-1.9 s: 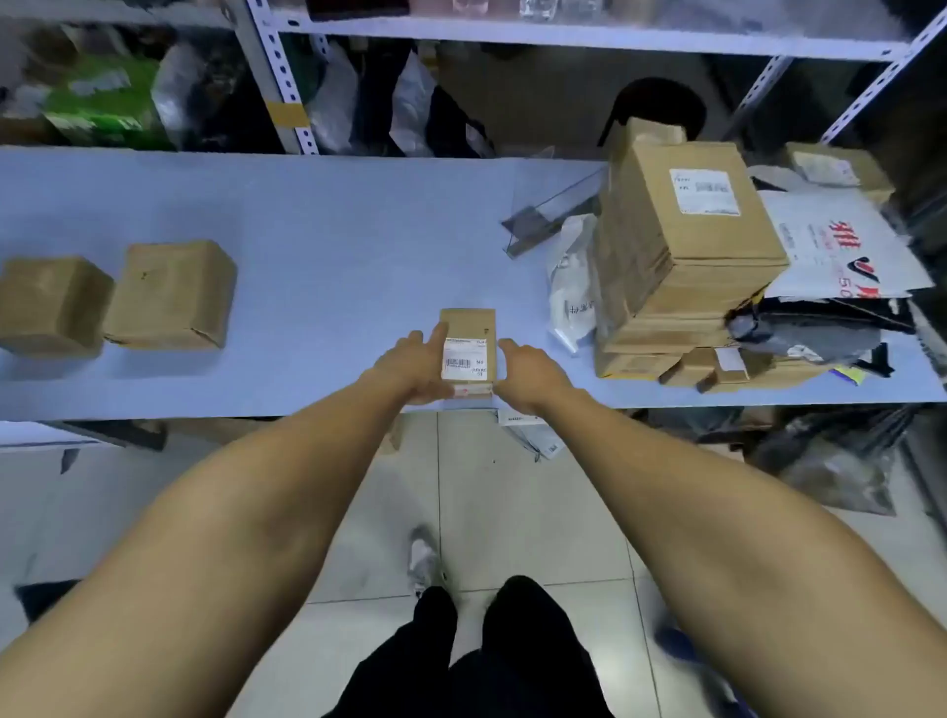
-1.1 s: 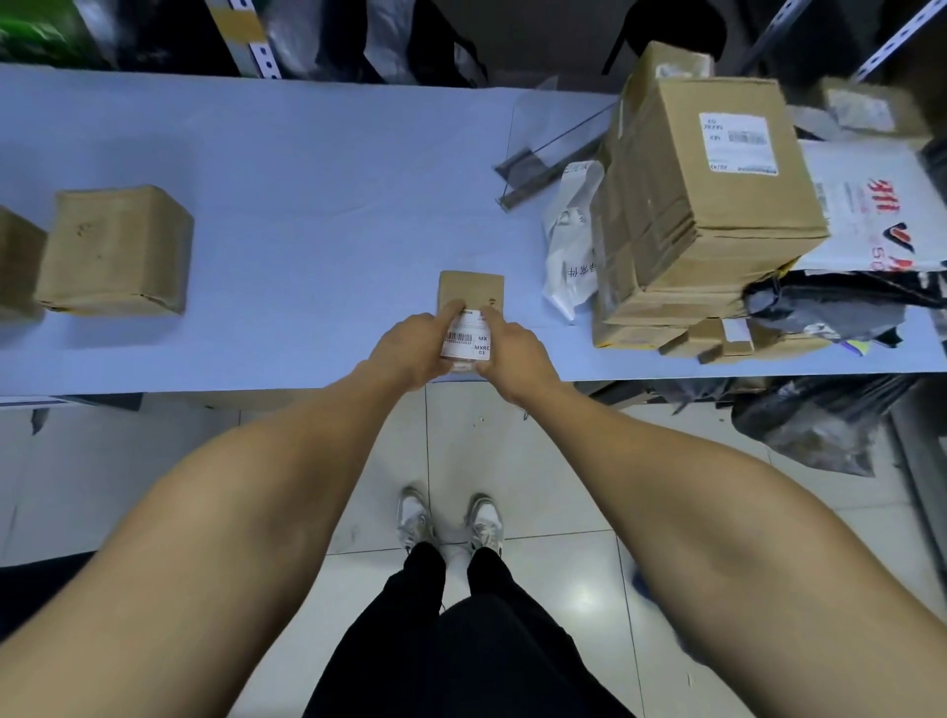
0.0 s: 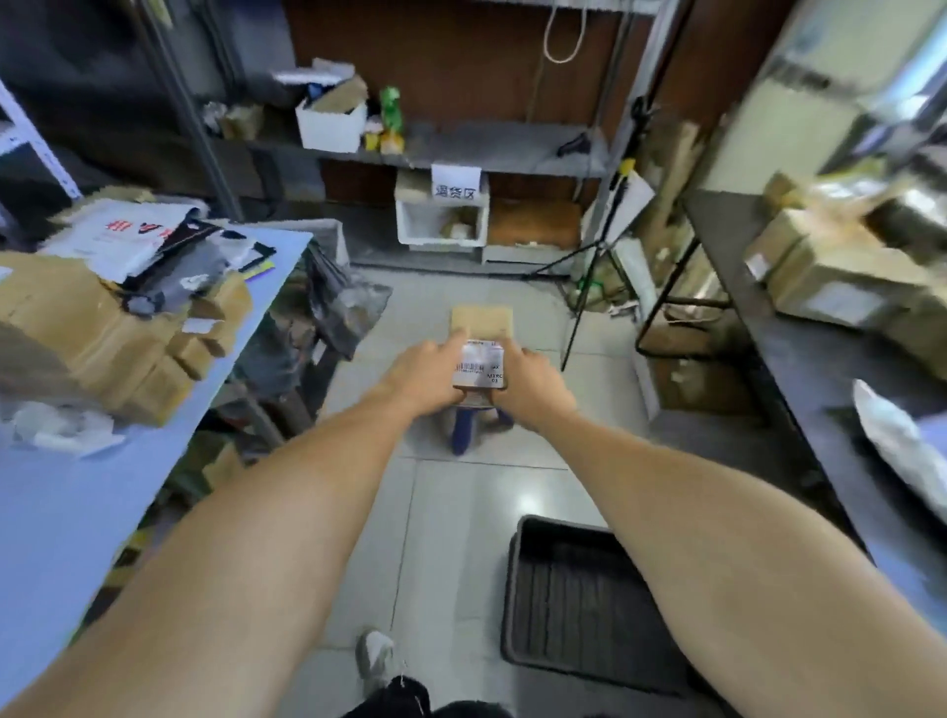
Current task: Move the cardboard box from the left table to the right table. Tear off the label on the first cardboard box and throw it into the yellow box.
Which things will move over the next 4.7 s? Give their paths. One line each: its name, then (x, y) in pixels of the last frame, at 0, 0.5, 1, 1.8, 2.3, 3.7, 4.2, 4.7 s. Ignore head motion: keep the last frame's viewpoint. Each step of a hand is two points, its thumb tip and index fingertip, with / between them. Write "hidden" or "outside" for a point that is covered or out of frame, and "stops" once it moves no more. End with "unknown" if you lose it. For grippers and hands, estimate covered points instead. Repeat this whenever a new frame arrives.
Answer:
small cardboard box: (481, 346) (909, 536) outside hidden hidden hidden hidden hidden
white barcode label: (479, 364) (891, 553) outside hidden hidden hidden hidden hidden
left hand: (458, 389)/(464, 327) (832, 552)/(895, 492) outside unknown
right hand: (490, 388)/(497, 341) (868, 584)/(931, 547) outside unknown

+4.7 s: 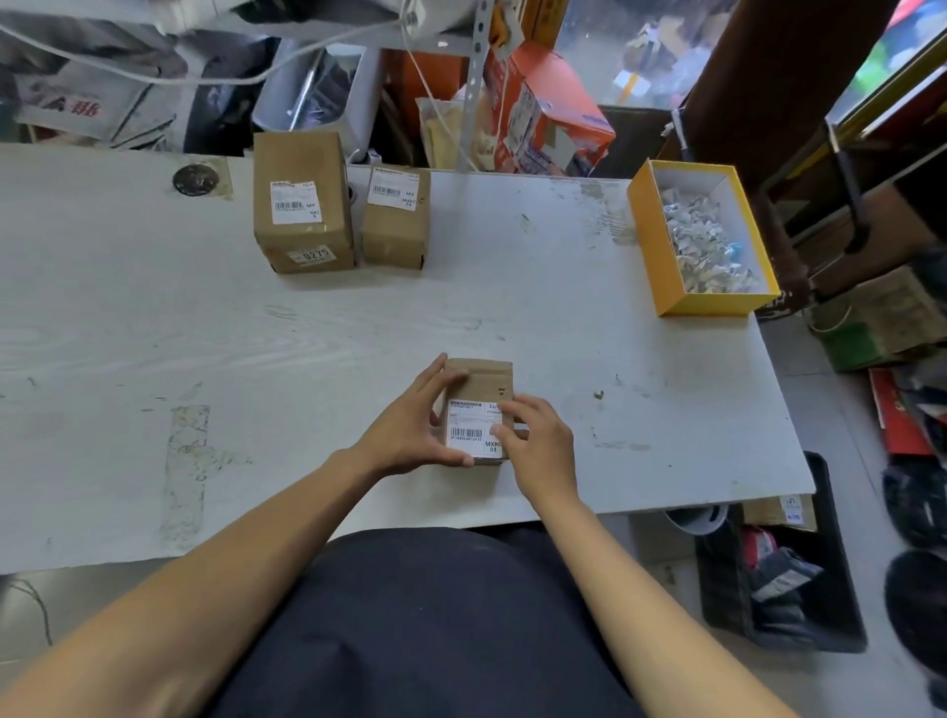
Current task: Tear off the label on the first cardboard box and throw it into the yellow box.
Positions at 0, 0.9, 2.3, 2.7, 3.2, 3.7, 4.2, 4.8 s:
right hand: (498, 426)/(497, 406) (498, 405)/(496, 409) stops

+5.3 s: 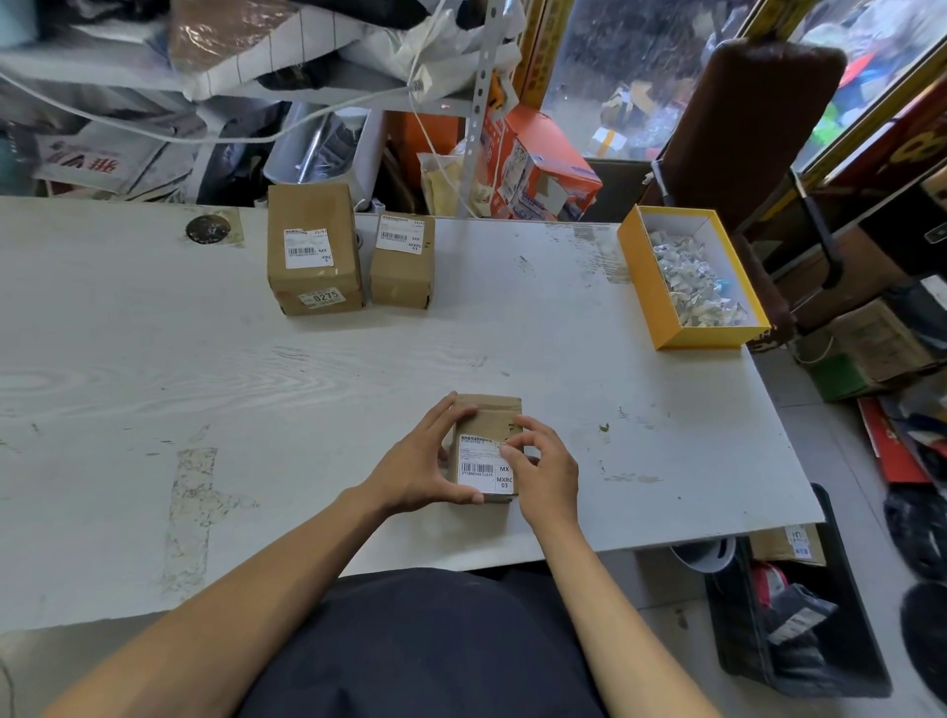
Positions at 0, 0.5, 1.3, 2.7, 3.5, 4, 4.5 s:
right hand: (507, 447)/(506, 454) (504, 450)/(510, 426) (506, 446)/(507, 453) stops

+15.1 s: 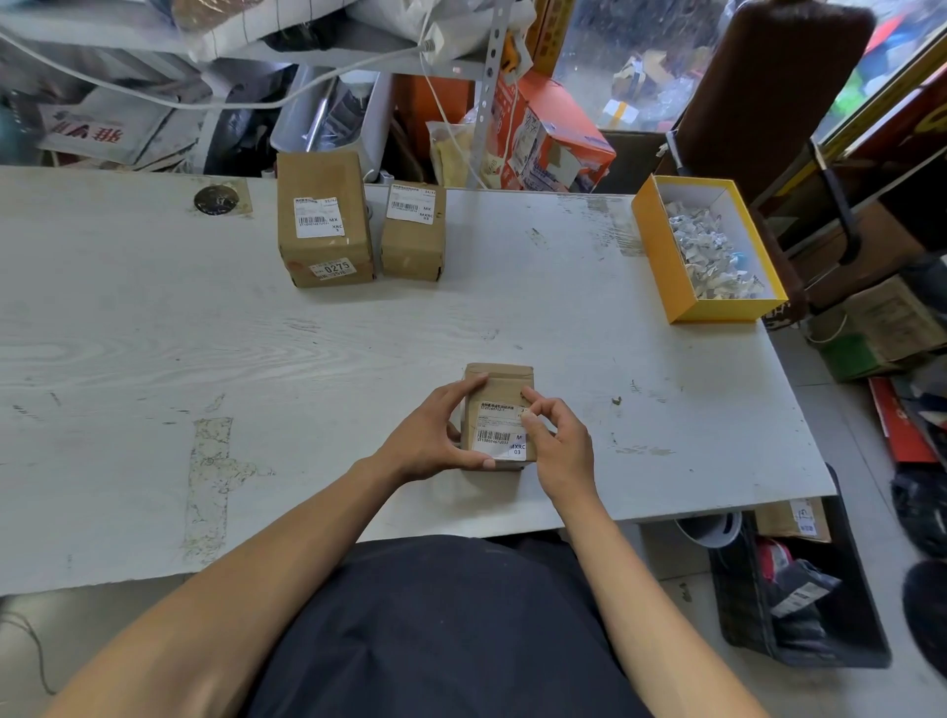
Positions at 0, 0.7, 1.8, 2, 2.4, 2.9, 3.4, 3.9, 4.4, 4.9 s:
small cardboard box: (499, 416) (499, 415) (487, 400) (485, 399) (484, 399) (483, 398) (484, 398) (483, 409) (479, 427) (468, 435)
white barcode label: (500, 429) (503, 415) (493, 374) (488, 375) (518, 338) (519, 353) (516, 350) (511, 343) (495, 352) (498, 363)
left hand: (494, 462)/(485, 374) (495, 463)/(485, 374) (471, 426)/(476, 365) (474, 422)/(477, 369) (471, 421)/(473, 367) (448, 415)/(476, 386) (447, 403)/(460, 395) (459, 411)/(459, 389) (456, 405)/(466, 384) (451, 389)/(458, 375)
right hand: (527, 412)/(528, 423) (532, 408)/(532, 418) (493, 410)/(508, 365) (474, 439)/(506, 366) (479, 429)/(533, 348) (473, 436)/(526, 356) (467, 438)/(522, 355) (450, 431)/(518, 354) (447, 448)/(497, 361) (453, 456)/(504, 367)

